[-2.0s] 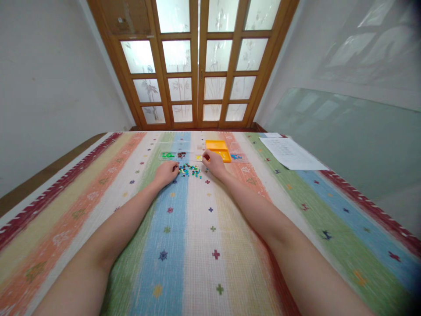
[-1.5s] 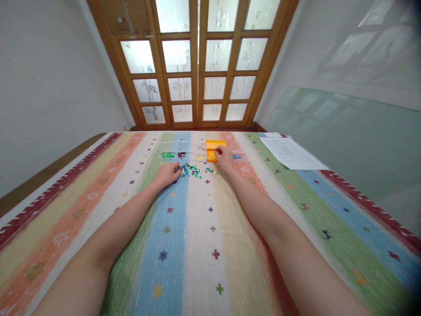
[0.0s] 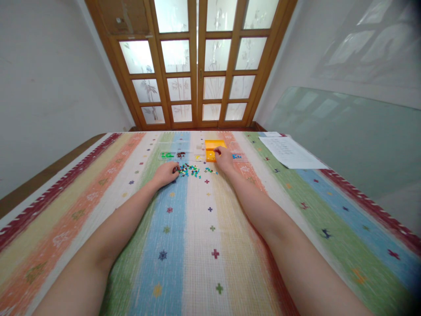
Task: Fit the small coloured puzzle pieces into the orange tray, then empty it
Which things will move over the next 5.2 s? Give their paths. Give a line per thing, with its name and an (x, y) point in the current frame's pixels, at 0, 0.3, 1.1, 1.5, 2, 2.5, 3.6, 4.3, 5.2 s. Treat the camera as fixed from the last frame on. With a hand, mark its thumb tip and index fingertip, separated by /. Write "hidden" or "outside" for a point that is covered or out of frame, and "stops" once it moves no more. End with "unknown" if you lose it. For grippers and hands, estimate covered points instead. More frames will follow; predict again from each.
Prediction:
right hand: (218, 153)/(213, 152) (212, 156)/(208, 155) (207, 159)/(203, 159) stops

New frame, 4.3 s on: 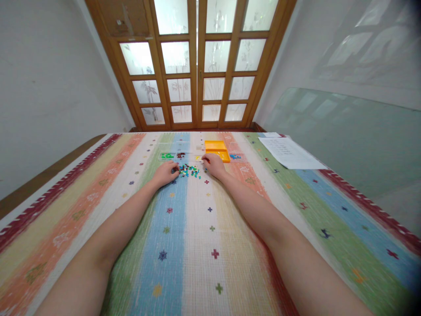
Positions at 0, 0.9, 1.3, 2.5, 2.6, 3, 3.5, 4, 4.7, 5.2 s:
small green puzzle piece: hidden (179, 170) (175, 165) (159, 155) (159, 155) (160, 155) hidden hidden hidden hidden
left hand: (178, 172)/(179, 172) (179, 173)/(180, 173) (176, 170)/(177, 169) (159, 158)/(160, 156) (158, 157)/(159, 156) (158, 158)/(159, 156) (160, 159)/(160, 152) (170, 164)/(174, 161) (178, 171)/(181, 171) (178, 171)/(180, 172)

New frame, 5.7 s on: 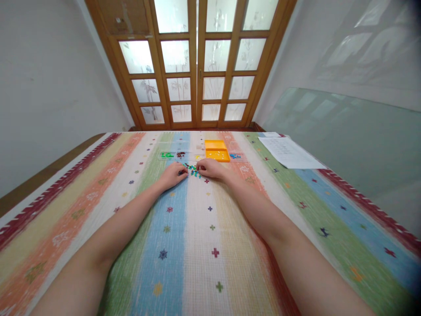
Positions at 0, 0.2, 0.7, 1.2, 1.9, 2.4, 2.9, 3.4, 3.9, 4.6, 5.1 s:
small blue puzzle piece: hidden (196, 169) (210, 151) (243, 147) (243, 148) (242, 150) (235, 150) hidden hidden hidden hidden
small dark brown puzzle piece: hidden hidden hidden hidden hidden hidden (178, 165) (179, 155) (181, 157) (178, 157) (178, 153)
left hand: (188, 175)/(188, 175) (187, 175)/(188, 176) (182, 173)/(184, 172) (179, 173)/(180, 174) (179, 172)/(180, 173) (179, 172)/(181, 172) (178, 169)/(179, 168) (178, 157)/(180, 156) (178, 163)/(181, 161) (178, 162)/(179, 161) (179, 155)/(179, 154)
right hand: (201, 172)/(197, 172) (199, 171)/(197, 172) (210, 153)/(209, 153) (244, 147)/(241, 146) (246, 149)/(242, 148) (244, 149)/(241, 149) (238, 150)/(234, 150) (217, 158)/(214, 158) (216, 159)/(213, 161) (214, 161)/(212, 162) (213, 161)/(209, 162)

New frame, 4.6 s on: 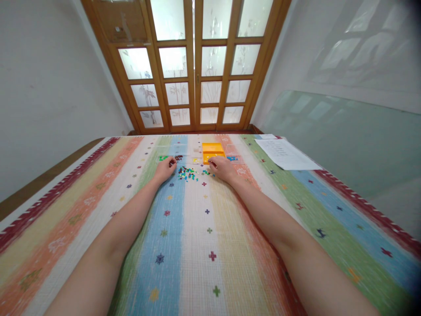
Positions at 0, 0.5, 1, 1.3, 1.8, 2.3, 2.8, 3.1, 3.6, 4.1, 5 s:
small green puzzle piece: hidden hidden hidden hidden hidden hidden (178, 166) (174, 159) (162, 156) (162, 154) hidden
left hand: (176, 165)/(177, 165) (176, 158)/(176, 157) (176, 164)/(180, 161) (178, 169)/(180, 169) (180, 171)/(183, 171) (178, 169)/(183, 168) (179, 169)/(179, 170) (175, 163)/(175, 162) (162, 157)/(162, 156) (163, 157)/(162, 153) (175, 164)/(178, 160)
right hand: (211, 164)/(209, 165) (210, 164)/(207, 165) (210, 164)/(207, 165) (210, 164)/(207, 166) (210, 164)/(208, 166) (210, 165)/(207, 166) (210, 165)/(207, 166) (210, 165)/(207, 165) (209, 165)/(207, 167) (211, 166)/(210, 168) (215, 177)/(212, 175)

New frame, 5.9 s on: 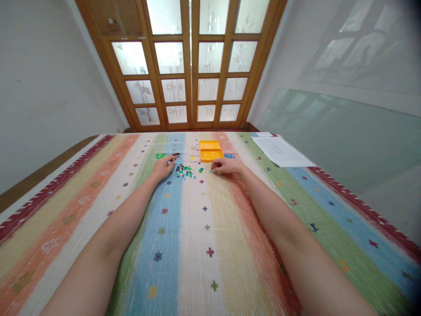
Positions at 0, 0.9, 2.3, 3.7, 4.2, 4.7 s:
small blue puzzle piece: (211, 170) (231, 152) hidden hidden hidden hidden
small white puzzle piece: hidden hidden (194, 169) (203, 168) (215, 156) (217, 155)
left hand: (174, 163)/(177, 160) (178, 170)/(183, 171) (191, 169)/(190, 171) (184, 167)/(185, 168) stops
right hand: (215, 172)/(213, 171) (233, 153)/(231, 151) (196, 171)/(194, 170) (206, 172)/(204, 172) (216, 157)/(215, 156) (218, 155)/(218, 152)

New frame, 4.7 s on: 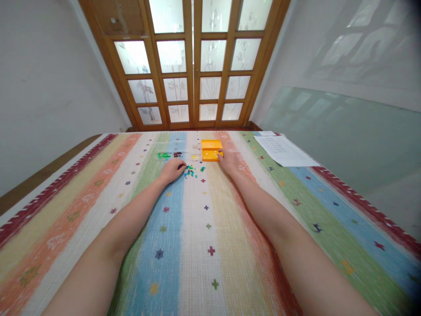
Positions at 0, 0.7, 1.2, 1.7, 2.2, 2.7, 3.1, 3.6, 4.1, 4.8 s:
left hand: (186, 167)/(186, 168) (191, 169)/(192, 170) (205, 181)/(207, 174) (203, 179)/(206, 174) (202, 178)/(208, 174) (177, 154)/(180, 151) (175, 152)/(178, 151) (198, 173)/(203, 170) (201, 178)/(207, 177) (199, 180)/(207, 176)
right hand: (220, 154)/(220, 152) (207, 168)/(205, 168) (237, 151)/(235, 152) (230, 151)/(230, 153) (222, 154)/(221, 155) (221, 155)/(219, 156) stops

